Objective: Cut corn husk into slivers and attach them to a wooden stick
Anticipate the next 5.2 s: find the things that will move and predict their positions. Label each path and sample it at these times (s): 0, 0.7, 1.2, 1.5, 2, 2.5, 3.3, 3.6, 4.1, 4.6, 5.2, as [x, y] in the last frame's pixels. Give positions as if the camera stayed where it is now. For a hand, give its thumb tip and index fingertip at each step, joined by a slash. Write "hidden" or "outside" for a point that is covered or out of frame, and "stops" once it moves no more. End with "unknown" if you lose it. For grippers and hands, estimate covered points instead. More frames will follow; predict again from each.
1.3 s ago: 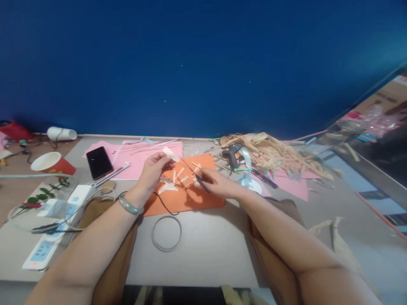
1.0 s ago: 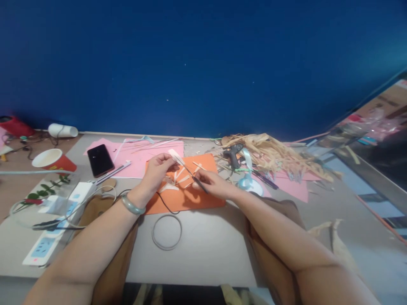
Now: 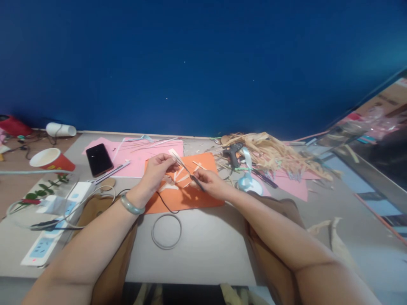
dark-handled scissors: [191, 175] [191, 175] [190, 175] [189, 175] [189, 176] [189, 176] [204, 166] [202, 164] [205, 159] [192, 168] [195, 167]
pale corn husk piece: [176, 157] [176, 159] [178, 160] [178, 162] [179, 163] [179, 163] [168, 159] [158, 154] [164, 156] [167, 159] [167, 158]
left hand: [178, 158]/[174, 162] [180, 160]/[176, 164] [182, 163]/[178, 166] [181, 164]/[177, 167] [182, 164]/[178, 167] [181, 165]/[178, 168] [170, 161]/[168, 162] [159, 155]/[161, 156] [165, 159]/[165, 159] [169, 159]/[166, 161] [170, 159]/[166, 160]
right hand: [190, 181]/[198, 183] [188, 183]/[198, 183] [187, 182]/[196, 184] [187, 182]/[196, 185] [186, 181]/[195, 186] [185, 181]/[195, 188] [209, 171]/[213, 170] [206, 172]/[210, 170] [210, 167]/[215, 167] [196, 173]/[199, 168] [193, 177]/[199, 172]

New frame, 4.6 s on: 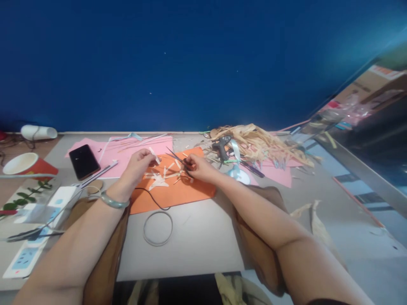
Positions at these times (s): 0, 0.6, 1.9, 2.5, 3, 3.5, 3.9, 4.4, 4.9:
dark-handled scissors: [181, 164] [184, 163] [190, 156] [185, 161] [182, 162] [181, 169] [182, 166] [189, 153] [189, 160]
pale corn husk piece: [155, 157] [154, 155] hidden hidden hidden hidden hidden [165, 160] [175, 164]
left hand: [156, 157]/[154, 158] [157, 157]/[154, 158] [174, 177]/[179, 175] [169, 174]/[169, 177] [168, 173]/[167, 177] unknown
right hand: [186, 168]/[188, 163] [183, 173]/[189, 168] [195, 163]/[198, 159] [193, 166]/[196, 163] [188, 170]/[192, 168] [187, 177]/[190, 172] [189, 172]/[191, 168] [182, 165]/[191, 160] [179, 175]/[187, 167]

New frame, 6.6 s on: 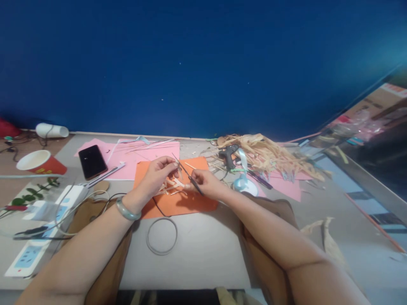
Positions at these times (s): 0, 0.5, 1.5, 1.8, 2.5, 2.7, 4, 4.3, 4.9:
left hand: [178, 164]/[177, 166] [178, 163]/[177, 166] [169, 156]/[164, 158] [169, 156]/[166, 158] [171, 157]/[166, 160] [170, 157]/[166, 160] [169, 158]/[165, 160] [175, 162]/[171, 165] [180, 168]/[176, 169]

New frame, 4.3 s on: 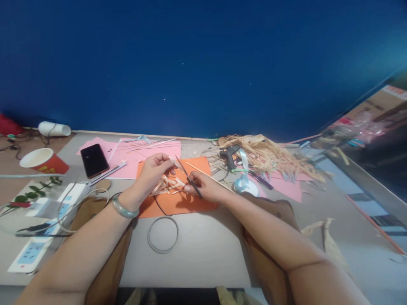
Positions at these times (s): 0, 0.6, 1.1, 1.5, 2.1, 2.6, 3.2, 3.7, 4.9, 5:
dark-handled scissors: [188, 177] [188, 177] [189, 177] [194, 168] [200, 168] [206, 161] [192, 172] [188, 179] stops
pale corn husk piece: [176, 163] [178, 166] [178, 167] [180, 171] [186, 181] [187, 169] [177, 165] [173, 162] stops
left hand: [176, 162]/[173, 164] [181, 168]/[178, 169] [181, 167]/[178, 169] [182, 171]/[177, 171] [184, 188]/[187, 177] [187, 175]/[183, 168] [178, 165]/[175, 169] [174, 162]/[172, 165] stops
right hand: [183, 189]/[192, 186] [184, 190]/[195, 186] [185, 191]/[196, 185] [186, 182]/[198, 177] [189, 182]/[196, 173] [191, 174]/[199, 169] [186, 183]/[194, 178] [183, 191]/[194, 187] stops

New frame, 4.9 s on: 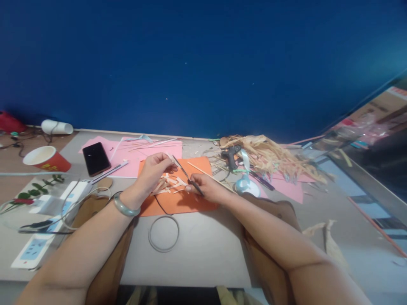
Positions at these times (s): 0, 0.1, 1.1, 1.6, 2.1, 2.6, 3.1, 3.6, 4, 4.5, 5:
dark-handled scissors: [189, 177] [189, 177] [189, 177] [198, 165] [197, 167] [203, 162] [206, 164] [209, 162] [210, 165] [207, 162] [191, 177]
pale corn husk piece: [174, 161] [174, 161] [179, 168] [167, 224] [163, 230] stops
narrow corn husk strip: hidden hidden hidden [184, 182] [185, 182] [188, 178] [190, 178] [189, 181] [190, 184] [189, 176] [183, 166]
left hand: [175, 161]/[172, 164] [175, 161]/[172, 164] [181, 172]/[181, 174] [168, 219]/[166, 224] [181, 190]/[182, 188] [188, 177]/[184, 180] [188, 179]/[185, 181] [190, 175]/[186, 183] [190, 179]/[191, 185] [189, 174]/[185, 177] [184, 167]/[180, 167]
right hand: [184, 188]/[194, 188] [184, 187]/[194, 188] [185, 189]/[195, 187] [190, 174]/[201, 176] [189, 179]/[199, 175] [192, 173]/[200, 172] [191, 176]/[200, 171] [194, 175]/[201, 169] [194, 178]/[200, 170] [193, 173]/[200, 170] [184, 186]/[192, 185]

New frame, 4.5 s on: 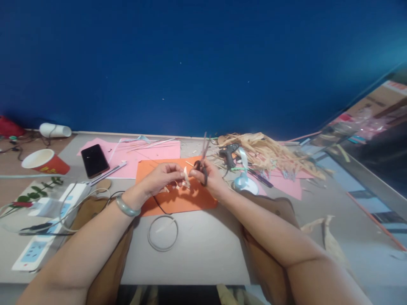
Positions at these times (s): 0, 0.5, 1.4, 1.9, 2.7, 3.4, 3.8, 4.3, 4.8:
dark-handled scissors: [203, 161] [188, 176] [187, 174] [187, 175] [187, 176] stops
narrow corn husk strip: [186, 175] [180, 165] [179, 164] [178, 164] [177, 164] [177, 164] [173, 161] stops
left hand: [186, 174]/[183, 176] [181, 166]/[177, 166] [180, 168]/[177, 168] [179, 167]/[176, 167] [178, 167]/[175, 167] [179, 166]/[175, 167] [173, 158]/[169, 160] stops
right hand: [190, 172]/[197, 169] [182, 185]/[190, 184] [182, 186]/[191, 186] [182, 187]/[192, 186] [182, 186]/[191, 187] [181, 185]/[192, 188] [180, 190]/[188, 188] stops

